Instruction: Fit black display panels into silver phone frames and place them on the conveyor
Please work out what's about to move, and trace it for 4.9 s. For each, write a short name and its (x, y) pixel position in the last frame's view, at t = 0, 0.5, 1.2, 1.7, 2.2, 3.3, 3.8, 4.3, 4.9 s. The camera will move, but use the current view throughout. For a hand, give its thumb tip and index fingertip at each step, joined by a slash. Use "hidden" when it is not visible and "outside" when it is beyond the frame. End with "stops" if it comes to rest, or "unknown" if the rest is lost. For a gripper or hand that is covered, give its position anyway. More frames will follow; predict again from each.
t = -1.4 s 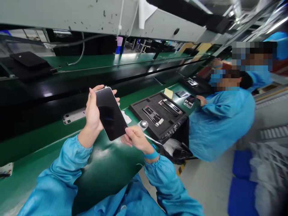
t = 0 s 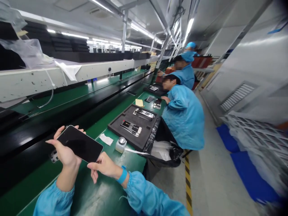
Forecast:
assembled phone with black screen: (80, 144) (101, 120) stops
silver phone frame: (55, 156) (55, 156) (79, 138) (69, 143) (38, 155) outside (70, 195) (15, 187) hidden
black display panel: (131, 127) (131, 127) (134, 128) (139, 123) (90, 126) (87, 143) (100, 152) (46, 130) (80, 143)
left hand: (40, 137)/(64, 128) (91, 109)/(92, 110) (83, 145)/(68, 133) (75, 143)/(64, 137) (24, 136)/(50, 126) (73, 161)/(93, 141) (100, 190)/(105, 150) (28, 155)/(53, 128) (28, 159)/(74, 138)
right hand: (86, 168)/(92, 178) (132, 124)/(133, 122) (134, 133)/(137, 126) (137, 127)/(140, 124) (89, 139)/(97, 122) (107, 150)/(102, 137) (104, 145)/(104, 148) (96, 161)/(101, 165) (106, 148)/(94, 147)

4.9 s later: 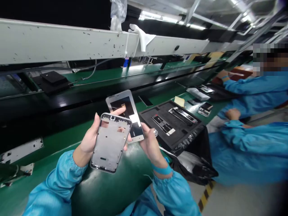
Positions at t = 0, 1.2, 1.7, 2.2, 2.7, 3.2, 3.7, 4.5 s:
silver phone frame: (111, 143) (95, 123) (114, 126) (116, 129) (134, 139) (142, 158) (129, 144) (105, 126)
black display panel: (126, 114) (131, 135) (125, 125) (120, 124) (135, 139) (142, 159) (130, 145) (105, 126)
left hand: (96, 110)/(125, 107) (85, 106)/(97, 98) (107, 122)/(109, 108) (115, 121)/(112, 109) (114, 113)/(127, 116) (129, 129)/(135, 134) (118, 112)/(122, 115) (83, 104)/(97, 104)
right hand: (147, 128)/(130, 124) (134, 156)/(130, 131) (128, 155)/(127, 125) (117, 147)/(122, 120) (137, 127)/(126, 114) (137, 131)/(138, 143) (136, 128)/(128, 139) (113, 144)/(114, 160)

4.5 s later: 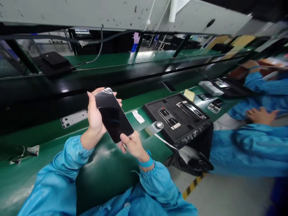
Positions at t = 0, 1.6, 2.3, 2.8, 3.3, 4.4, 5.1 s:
silver phone frame: (114, 115) (167, 85) (164, 85) stops
black display panel: (114, 115) (167, 85) (164, 85) stops
silver phone frame: (74, 119) (74, 119) (74, 119) (94, 109) (108, 116) (133, 133) (113, 134)
black display panel: (169, 118) (169, 118) (172, 117) (188, 118) (160, 114) (153, 118) (132, 108)
left hand: (88, 89)/(104, 90) (131, 75)/(132, 78) (120, 101)/(113, 94) (95, 113)/(87, 104) (102, 85)/(115, 83) (146, 140)/(153, 121) (114, 100)/(133, 99)
right hand: (120, 135)/(118, 150) (173, 112)/(173, 110) (168, 119)/(178, 118) (186, 116)/(187, 123) (170, 115)/(162, 125) (167, 115)/(161, 121) (125, 129)/(127, 131)

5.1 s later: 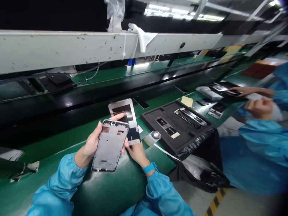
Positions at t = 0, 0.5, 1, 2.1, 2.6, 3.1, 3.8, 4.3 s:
silver phone frame: (110, 146) (120, 157) (106, 159) (101, 136) (92, 156) (98, 153) (119, 140) (116, 136)
black display panel: (126, 120) (136, 131) (154, 139) (120, 145) (128, 148) (137, 152) (124, 132) (120, 129)
left hand: (102, 117)/(123, 113) (111, 132)/(134, 126) (90, 127)/(120, 119) (85, 123)/(100, 105) (63, 143)/(94, 123) (80, 142)/(101, 118) (109, 126)/(113, 115) unknown
right hand: (123, 141)/(125, 143) (151, 140)/(132, 155) (154, 162)/(141, 140) (127, 169)/(127, 143) unknown

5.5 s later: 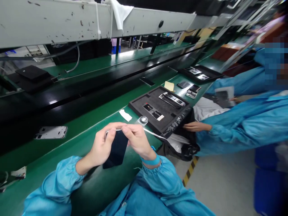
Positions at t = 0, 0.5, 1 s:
silver phone frame: (115, 149) (109, 137) (97, 128)
black display panel: (116, 149) (109, 137) (97, 128)
left hand: (116, 127)/(126, 126) (102, 109)/(111, 114) (66, 105)/(90, 102)
right hand: (121, 126)/(113, 135) (122, 127)/(114, 136) (111, 144)/(114, 154)

